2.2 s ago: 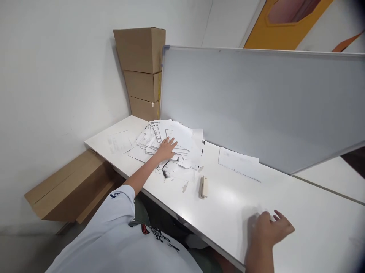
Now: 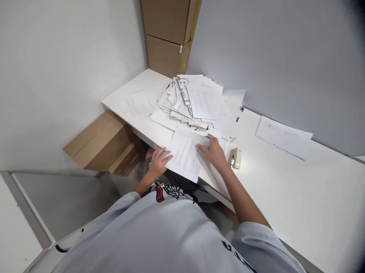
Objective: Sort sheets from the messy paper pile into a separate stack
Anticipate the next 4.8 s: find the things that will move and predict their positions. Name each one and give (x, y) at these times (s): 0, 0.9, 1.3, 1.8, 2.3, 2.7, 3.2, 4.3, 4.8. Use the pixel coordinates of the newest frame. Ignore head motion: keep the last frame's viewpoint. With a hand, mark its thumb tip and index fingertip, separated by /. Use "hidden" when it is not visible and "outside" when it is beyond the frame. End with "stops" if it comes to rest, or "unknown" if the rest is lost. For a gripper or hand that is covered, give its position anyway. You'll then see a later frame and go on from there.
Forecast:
sheet with lines of text: (187, 152) (202, 159) (249, 166) (251, 170) (247, 168) (239, 194) (251, 190) (276, 202) (302, 128)
left hand: (169, 161)/(173, 157) (186, 161)/(194, 164) (206, 151)/(212, 127) (219, 149)/(219, 142) (219, 153)/(221, 148) (214, 149)/(214, 133) (259, 154)/(260, 146) (258, 155)/(257, 152) (250, 165)/(249, 161)
right hand: (200, 144)/(204, 138) (223, 151)/(226, 150) (268, 184)/(272, 185) (268, 190)/(276, 189) (265, 187)/(268, 184) (269, 208)/(266, 204) (277, 205)/(275, 203) (312, 222)/(309, 221) (335, 131)/(336, 135)

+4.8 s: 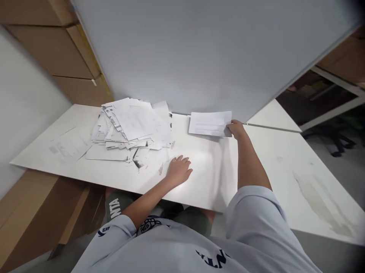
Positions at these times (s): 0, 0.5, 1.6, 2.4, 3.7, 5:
sheet with printed table: hidden (144, 131) hidden (202, 168) (244, 193) (222, 184)
white printed sheet: hidden hidden (131, 128) (153, 125) (230, 176) hidden
left hand: (191, 169)/(191, 164) (147, 144)/(149, 133) (169, 152)/(173, 139) (154, 137)/(158, 138) (217, 185)/(205, 165) (205, 175)/(199, 167)
right hand: (226, 120)/(227, 122) (219, 149)/(218, 149) unknown

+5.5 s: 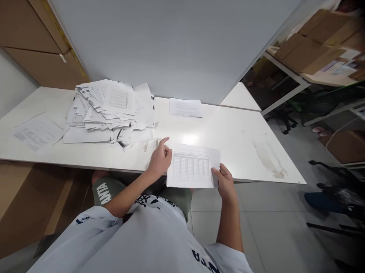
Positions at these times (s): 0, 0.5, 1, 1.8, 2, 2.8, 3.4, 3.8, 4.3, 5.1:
sheet with printed table: (193, 167) (183, 177) (183, 176) (188, 175) (214, 137) (185, 112) stops
set of sheets with printed table: (120, 99) (120, 99) (120, 99) (120, 99) (120, 99) (120, 99) (119, 105) (127, 108) (129, 109) (127, 126)
left hand: (169, 150)/(169, 141) (162, 143)/(167, 139) (172, 145)/(174, 145) (171, 145)/(172, 145) (144, 145)/(147, 143) (110, 142)/(114, 137) (113, 119)/(120, 122) (121, 120)/(125, 115) (127, 121)/(127, 124) (123, 141)/(127, 138)
right hand: (212, 167)/(211, 164) (199, 174)/(198, 173) (200, 173)/(199, 172) (207, 172)/(206, 171) (228, 142)/(229, 141) (203, 119)/(205, 115) (200, 136)/(203, 132) (197, 137)/(199, 133) (197, 136)/(197, 133) (173, 129)/(171, 130)

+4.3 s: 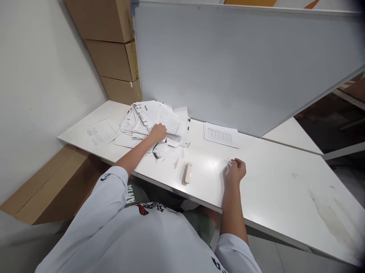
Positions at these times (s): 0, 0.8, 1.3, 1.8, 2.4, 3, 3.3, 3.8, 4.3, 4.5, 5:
set of sheets with printed table: (170, 124) (168, 138) (175, 149) (176, 153) (175, 148) (190, 160) (203, 156) (232, 173) (244, 177) (241, 176) (240, 178)
sheet with dense table: hidden (153, 134) (158, 142) (158, 143) (156, 144) (148, 122) stops
left hand: (165, 133)/(164, 135) (160, 150)/(164, 148) (159, 157)/(161, 151) (156, 151)/(154, 151) (153, 152)/(150, 152) (161, 142)/(156, 136) (190, 155)/(190, 148) (224, 164)/(227, 156) (225, 166)/(227, 160) (224, 163)/(226, 159) (222, 164)/(227, 155)
right hand: (233, 163)/(234, 160) (210, 150)/(206, 151) (181, 149)/(183, 145) (180, 149)/(183, 147) (179, 145)/(181, 142) (202, 156)/(203, 153) (213, 161)/(217, 153) (236, 169)/(232, 170) (265, 185)/(277, 181) (255, 186)/(257, 184) (253, 191)/(254, 187)

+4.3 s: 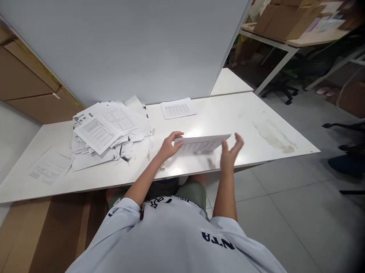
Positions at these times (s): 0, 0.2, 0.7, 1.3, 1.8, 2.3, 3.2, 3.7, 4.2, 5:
set of sheets with printed table: (201, 144) (200, 143) (198, 148) (185, 182) (183, 179) (185, 180) (176, 110) (175, 114) stops
sheet with dense table: (98, 133) (98, 133) (98, 133) (98, 133) (98, 133) (98, 133) (98, 133) (98, 133) (101, 140) (125, 186)
sheet with two boxed tables: (120, 120) (120, 120) (120, 120) (120, 120) (120, 120) (120, 120) (120, 120) (120, 120) (120, 120) (111, 146)
left hand: (185, 142)/(185, 136) (183, 140)/(184, 135) (181, 142)/(182, 132) (170, 156)/(174, 151) (169, 152)/(174, 150) (169, 154)/(175, 151) (168, 171)/(167, 159) (160, 163)/(160, 152) (123, 146)/(123, 143) (101, 184)/(102, 187)
right hand: (218, 141)/(225, 133) (214, 145)/(216, 142) (214, 150)/(215, 146) (202, 180)/(203, 177) (202, 179)/(200, 175) (202, 179)/(200, 176) (188, 108)/(190, 104) (191, 117)/(196, 111) (179, 125)/(181, 121) (127, 149)/(117, 150)

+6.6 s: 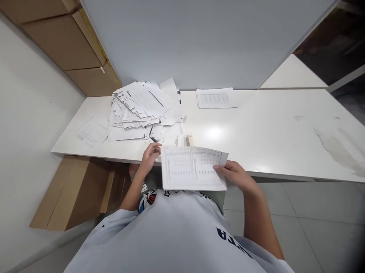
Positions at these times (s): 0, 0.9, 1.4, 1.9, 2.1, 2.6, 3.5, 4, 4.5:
sheet with two boxed tables: (193, 168) (216, 165) (215, 164) (257, 109) (227, 92) (213, 99) stops
sheet with black stripe: (151, 99) (151, 99) (151, 99) (151, 99) (151, 99) (151, 99) (157, 108) (165, 105) (169, 105)
left hand: (158, 153)/(160, 147) (205, 136)/(204, 133) (207, 135)/(204, 132) (186, 136)/(186, 131) (184, 140)/(184, 134) (185, 140)/(186, 135) (159, 122)/(161, 121) (164, 120)/(165, 115) (169, 117)/(163, 105)
right hand: (212, 165)/(210, 169) (230, 165)/(229, 166) (229, 165)/(228, 166) (275, 114)/(272, 113) (247, 91)/(247, 89) (208, 114)/(209, 109) (214, 122)/(214, 119) (200, 128)/(201, 120) (198, 127)/(198, 120)

